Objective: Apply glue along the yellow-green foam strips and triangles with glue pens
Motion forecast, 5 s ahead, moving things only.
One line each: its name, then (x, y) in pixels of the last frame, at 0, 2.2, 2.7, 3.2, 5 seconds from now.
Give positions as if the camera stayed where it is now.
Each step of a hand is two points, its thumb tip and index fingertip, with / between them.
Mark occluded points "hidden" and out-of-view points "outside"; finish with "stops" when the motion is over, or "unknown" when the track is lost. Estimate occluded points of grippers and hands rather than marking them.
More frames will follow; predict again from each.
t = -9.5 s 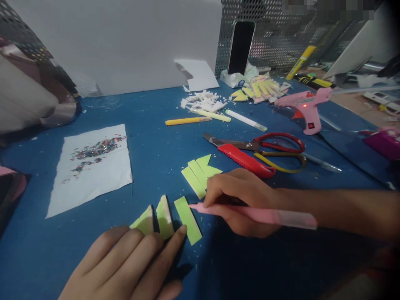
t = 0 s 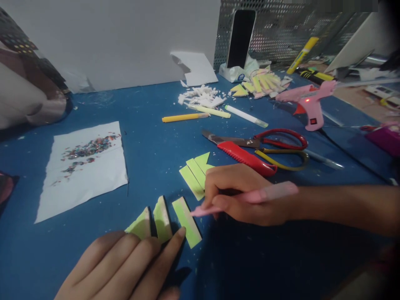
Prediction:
pink glue pen: (245, 199) (255, 210) (255, 213) (257, 219) (232, 219)
right hand: (203, 204)/(213, 212) (215, 219)/(226, 228) (221, 229)/(233, 237) (222, 244)/(233, 240) (207, 233)/(198, 231)

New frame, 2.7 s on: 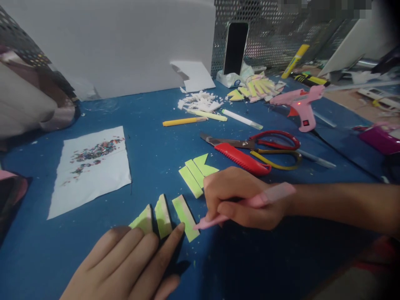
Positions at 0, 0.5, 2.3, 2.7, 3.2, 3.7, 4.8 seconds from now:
pink glue pen: (246, 206) (248, 212) (225, 212) (217, 206) (228, 224) (229, 204) (228, 177)
left hand: (164, 264)/(182, 230) (158, 251)/(154, 213) unknown
right hand: (214, 219)/(227, 229) (216, 232)/(228, 233) (203, 223)/(195, 224) (201, 229)/(189, 217) (208, 243)/(199, 234) (217, 202)/(203, 217) (212, 160)/(215, 187)

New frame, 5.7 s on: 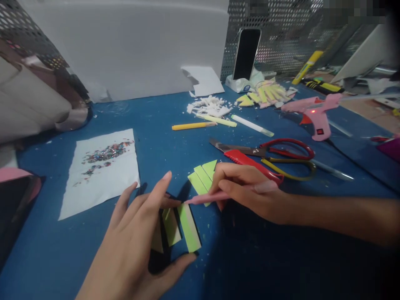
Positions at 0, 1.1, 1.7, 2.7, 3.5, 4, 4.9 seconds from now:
pink glue pen: (231, 193) (239, 209) (240, 208) (245, 206) (254, 179) (260, 157) (271, 244)
yellow-green rectangular foam strip: (189, 227) (189, 226) (189, 226) (189, 226) (184, 218) stops
yellow-green rectangular foam strip: (199, 187) (199, 187) (199, 187) (199, 187) (199, 187) (199, 188) (199, 218)
left hand: (188, 239)/(169, 177) (189, 242)/(167, 177) (189, 244)/(169, 180) (188, 241)/(168, 178) (185, 226)/(168, 168) (203, 200)/(186, 143) (198, 230)/(176, 169)
right hand: (213, 182)/(220, 200) (216, 195)/(227, 218) (221, 202)/(230, 226) (223, 190)/(234, 214) (249, 155)/(232, 177) (255, 144)/(229, 137) (234, 271)/(216, 241)

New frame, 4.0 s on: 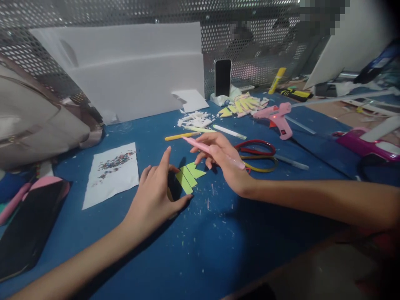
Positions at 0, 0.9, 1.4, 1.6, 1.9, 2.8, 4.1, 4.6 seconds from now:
pink glue pen: (214, 152) (220, 208) (219, 182) (218, 168) (215, 181) (217, 200) (211, 181) (213, 181)
yellow-green rectangular foam strip: (184, 182) (180, 202) stops
left hand: (187, 191)/(170, 149) (179, 210)/(162, 166) (180, 210)/(162, 166) (180, 211)/(161, 167) (181, 211)/(162, 167) stops
right hand: (205, 144)/(196, 141) (192, 222)/(188, 213) (198, 179)/(190, 189) (195, 161)/(194, 173) (188, 184)/(199, 188) (196, 194)/(196, 200) (184, 188)/(194, 189) (185, 188)/(197, 189)

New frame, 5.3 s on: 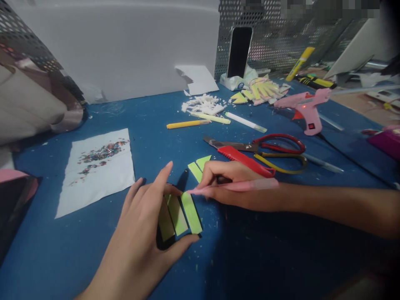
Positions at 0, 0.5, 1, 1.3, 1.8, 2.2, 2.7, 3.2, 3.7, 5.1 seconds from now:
pink glue pen: (234, 187) (236, 189) (238, 191) (243, 197) (250, 210) (245, 203) (250, 211) (240, 194) (249, 202) (238, 191)
right hand: (199, 199)/(208, 197) (200, 203)/(210, 201) (202, 204)/(213, 206) (205, 208)/(213, 210) (214, 221)/(228, 226) (211, 224)/(227, 224) (214, 226)/(229, 227) (203, 200)/(218, 202) (208, 205)/(225, 209) (199, 198)/(207, 200)

